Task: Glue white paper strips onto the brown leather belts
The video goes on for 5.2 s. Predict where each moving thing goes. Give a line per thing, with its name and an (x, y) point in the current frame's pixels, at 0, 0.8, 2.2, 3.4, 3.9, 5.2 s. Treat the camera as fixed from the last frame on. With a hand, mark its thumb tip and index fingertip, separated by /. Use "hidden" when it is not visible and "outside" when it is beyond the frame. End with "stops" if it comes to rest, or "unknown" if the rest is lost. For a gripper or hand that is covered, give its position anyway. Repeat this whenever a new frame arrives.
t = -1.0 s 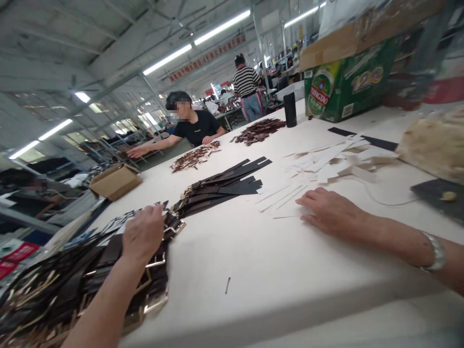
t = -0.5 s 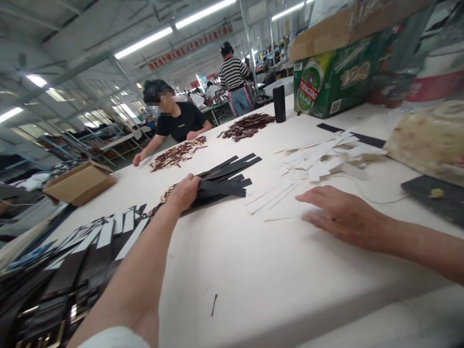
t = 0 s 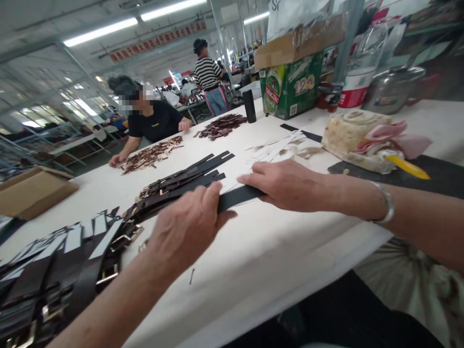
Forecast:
brown leather belt with gold buckle: (223, 201) (252, 241) (299, 231) (254, 243) (253, 242) (256, 239)
white paper strip: hidden (251, 183) (289, 188) (265, 234) (266, 234) (285, 225)
left hand: (233, 216)/(223, 193) (238, 205)/(239, 200) (294, 247)/(289, 227) (245, 242)/(252, 239) (245, 244)/(259, 239) (246, 245)/(260, 249)
right hand: (255, 197)/(241, 182) (295, 227)/(287, 208) (297, 178)/(292, 172) (277, 237)/(271, 237) (277, 236)/(274, 238) (315, 221)/(313, 221)

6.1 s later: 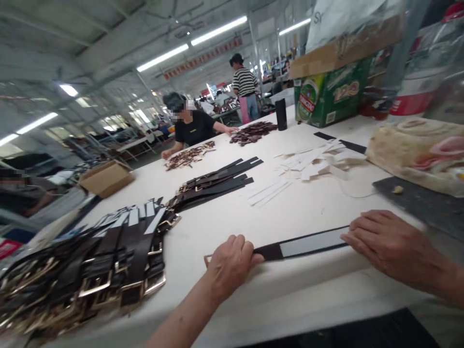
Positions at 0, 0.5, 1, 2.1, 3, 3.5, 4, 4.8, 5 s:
brown leather belt with gold buckle: (279, 250) (80, 256) hidden hidden hidden hidden hidden hidden hidden
white paper strip: (315, 242) (95, 226) hidden hidden hidden hidden hidden hidden hidden
brown leather belt with gold buckle: hidden hidden (205, 184) (272, 236) (279, 236) (279, 236) (272, 236) stops
white paper strip: hidden hidden hidden (266, 188) (285, 198) (284, 218) (285, 233) stops
left hand: (258, 252)/(244, 253) (116, 226)/(106, 235) (190, 183)/(188, 184) (249, 199)/(251, 200) (268, 216)/(273, 215) (263, 228)/(266, 229) (270, 238)/(273, 236) (270, 240)/(275, 236) (269, 241)/(278, 237)

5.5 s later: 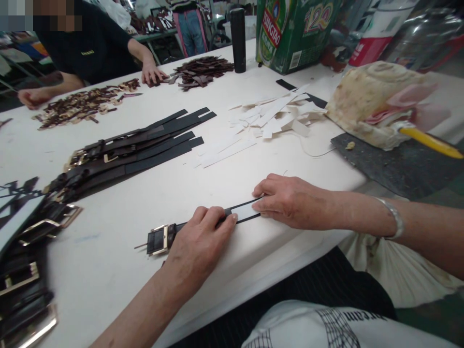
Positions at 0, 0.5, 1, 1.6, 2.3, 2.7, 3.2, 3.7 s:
white paper strip: (248, 210) (261, 204) (270, 201) (265, 203) (290, 193) (288, 194) stops
left hand: (223, 228)/(235, 217) (215, 228)/(234, 216) (211, 229)/(235, 215) (215, 228)/(232, 218) (284, 205)/(286, 195) (284, 208)/(279, 194) (284, 208)/(280, 193) (285, 212)/(280, 192)
right hand: (264, 210)/(261, 213) (289, 201)/(281, 202) (315, 193)/(308, 197) (292, 210)/(298, 212) (300, 202)/(299, 191) (300, 200)/(299, 191) (300, 200)/(300, 191) (299, 206)/(292, 195)

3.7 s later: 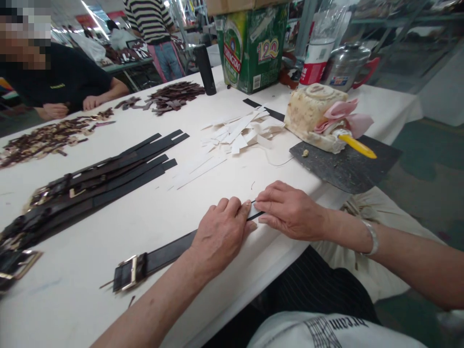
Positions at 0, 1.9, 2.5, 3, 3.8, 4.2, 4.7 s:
brown leather belt with gold buckle: hidden (8, 172) (221, 233) (219, 230) (203, 250) stops
white paper strip: hidden hidden hidden (195, 176) (235, 197) (249, 204) (249, 238)
left hand: (253, 225)/(250, 206) outside (168, 226)/(164, 212) (176, 195)/(171, 192) (223, 243)/(214, 251) (227, 276)/(223, 276) (275, 303)/(271, 312)
right hand: (262, 219)/(257, 209) (242, 202)/(235, 181) (239, 230)/(227, 208) (240, 226)/(230, 205) (250, 177)/(249, 170) (276, 166)/(238, 170) (258, 183)/(217, 217)

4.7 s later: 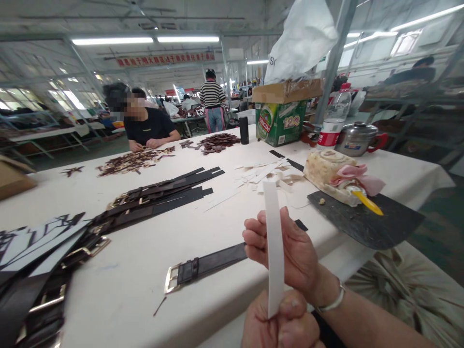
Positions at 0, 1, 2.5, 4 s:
brown leather belt with gold buckle: (239, 252) (239, 252) (240, 249) (244, 241)
white paper strip: (274, 244) (258, 226) (253, 248) (266, 243)
left hand: (289, 300)/(285, 317) (249, 265)/(252, 270) (239, 257)/(244, 251) (231, 260)/(248, 250)
right hand: (283, 207)/(260, 220) (280, 218)/(270, 209) (265, 250)/(262, 254) (290, 240)/(286, 241)

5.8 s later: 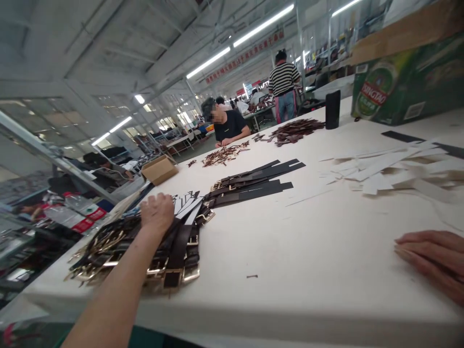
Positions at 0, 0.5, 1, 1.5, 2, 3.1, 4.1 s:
brown leather belt with gold buckle: (160, 220) (191, 227) (225, 233) stops
white paper strip: (295, 240) (246, 224) (216, 215) stops
brown leather belt with gold buckle: (246, 195) (244, 191) (326, 253) (335, 247) stops
white paper strip: hidden hidden (361, 162) (308, 195) (308, 192) (361, 237) (405, 266)
white paper strip: hidden hidden hidden hidden hidden (355, 229) (315, 203)
left hand: (178, 205)/(178, 204) (234, 198)/(237, 191) (310, 254)/(320, 236) (306, 225)/(302, 216) (292, 210)/(286, 206) (337, 240)/(342, 251) (299, 195)/(295, 197)

